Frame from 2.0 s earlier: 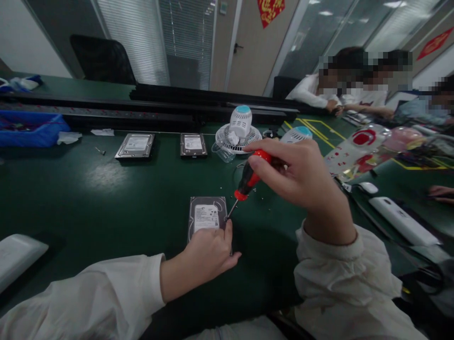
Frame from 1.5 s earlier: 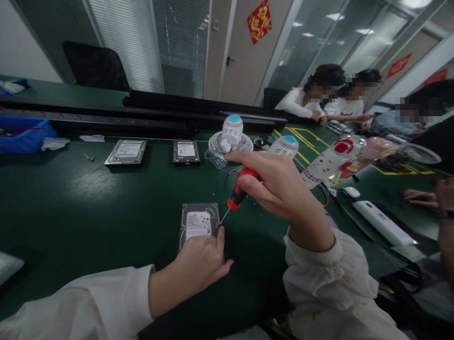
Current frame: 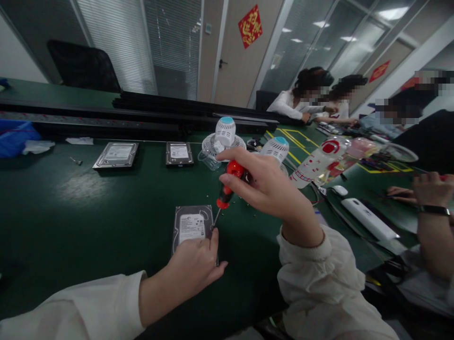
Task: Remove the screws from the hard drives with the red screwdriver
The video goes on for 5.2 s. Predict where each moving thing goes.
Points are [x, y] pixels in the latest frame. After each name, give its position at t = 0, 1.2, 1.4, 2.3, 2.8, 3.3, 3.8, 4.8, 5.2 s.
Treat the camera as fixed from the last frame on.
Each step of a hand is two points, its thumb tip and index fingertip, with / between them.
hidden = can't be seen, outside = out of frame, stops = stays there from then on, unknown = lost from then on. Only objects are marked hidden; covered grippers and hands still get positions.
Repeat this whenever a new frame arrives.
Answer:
right hand: [221, 180]/[217, 161] [225, 179]/[215, 162] [233, 176]/[213, 159] [226, 179]/[214, 157] [228, 177]/[212, 157] [231, 175]/[214, 156] [223, 177]/[222, 164] [233, 175]/[216, 159] [228, 174]/[216, 160]

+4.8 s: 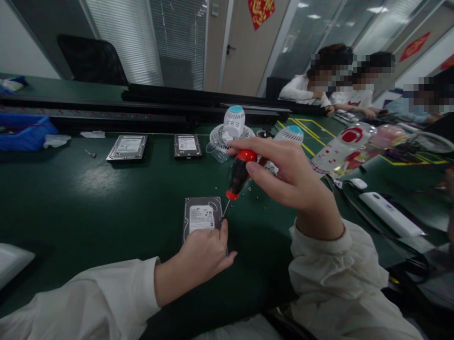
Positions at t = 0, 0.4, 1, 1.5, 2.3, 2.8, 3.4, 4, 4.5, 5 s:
red and black screwdriver: [237, 182] [237, 184] [235, 182] [236, 183] [233, 184] [227, 182] [231, 187] [229, 188] [233, 188] [234, 186]
right hand: [246, 165]/[228, 148] [241, 163]/[227, 149] [245, 161]/[223, 142] [244, 163]/[226, 143] [239, 168]/[225, 149] [227, 161]/[208, 142] [226, 169]/[215, 154] [231, 171]/[214, 162] [226, 177]/[217, 161] [226, 176]/[220, 159]

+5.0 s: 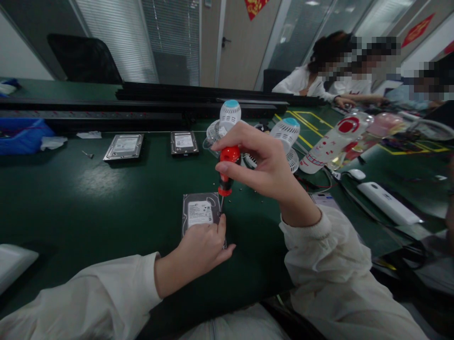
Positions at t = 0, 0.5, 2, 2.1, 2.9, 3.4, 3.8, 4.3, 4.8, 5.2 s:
right hand: [218, 168]/[212, 152] [224, 162]/[211, 146] [234, 161]/[211, 142] [229, 162]/[211, 142] [236, 161]/[212, 143] [220, 169]/[216, 151] [223, 167]/[216, 148] [230, 159]/[212, 143] stops

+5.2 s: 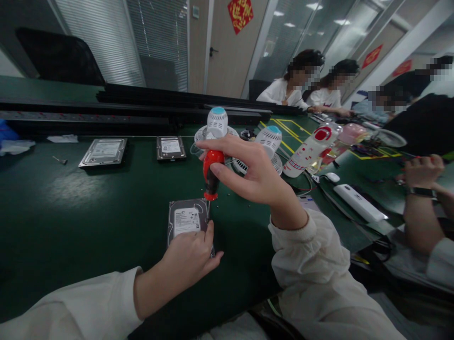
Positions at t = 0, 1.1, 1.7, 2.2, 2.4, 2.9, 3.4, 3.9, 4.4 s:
right hand: [214, 167]/[196, 147] [217, 160]/[196, 144] [214, 166]/[195, 145] [215, 169]/[193, 144] [214, 169]/[193, 144] [214, 163]/[195, 147] [218, 158]/[198, 147] [214, 160]/[199, 149] [209, 167]/[203, 157]

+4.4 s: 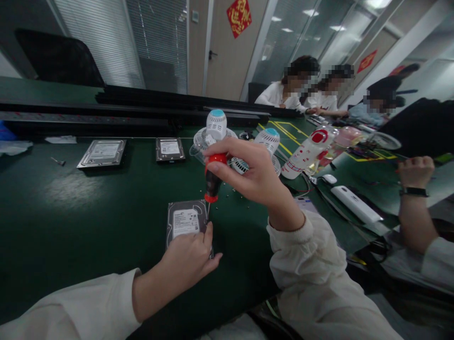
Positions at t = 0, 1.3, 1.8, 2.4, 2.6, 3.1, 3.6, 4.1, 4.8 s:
right hand: [208, 169]/[203, 159] [215, 168]/[195, 147] [215, 167]/[197, 151] [207, 172]/[204, 158] [215, 163]/[199, 150] [213, 165]/[202, 153] [210, 168]/[200, 150] [208, 171]/[202, 156] [216, 167]/[195, 147]

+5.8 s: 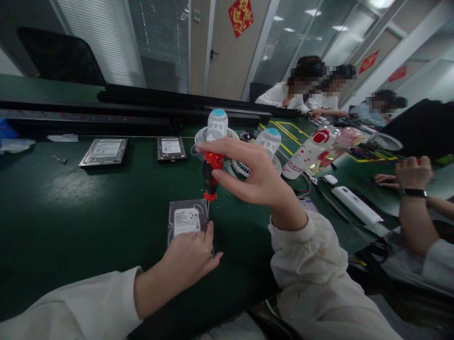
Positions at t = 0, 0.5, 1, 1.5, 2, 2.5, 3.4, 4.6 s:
right hand: [217, 171]/[197, 152] [208, 175]/[203, 156] [214, 169]/[208, 164] [221, 162]/[208, 159] [227, 159]/[209, 152] [223, 162]/[207, 151] [214, 166]/[210, 158] [224, 166]/[206, 157]

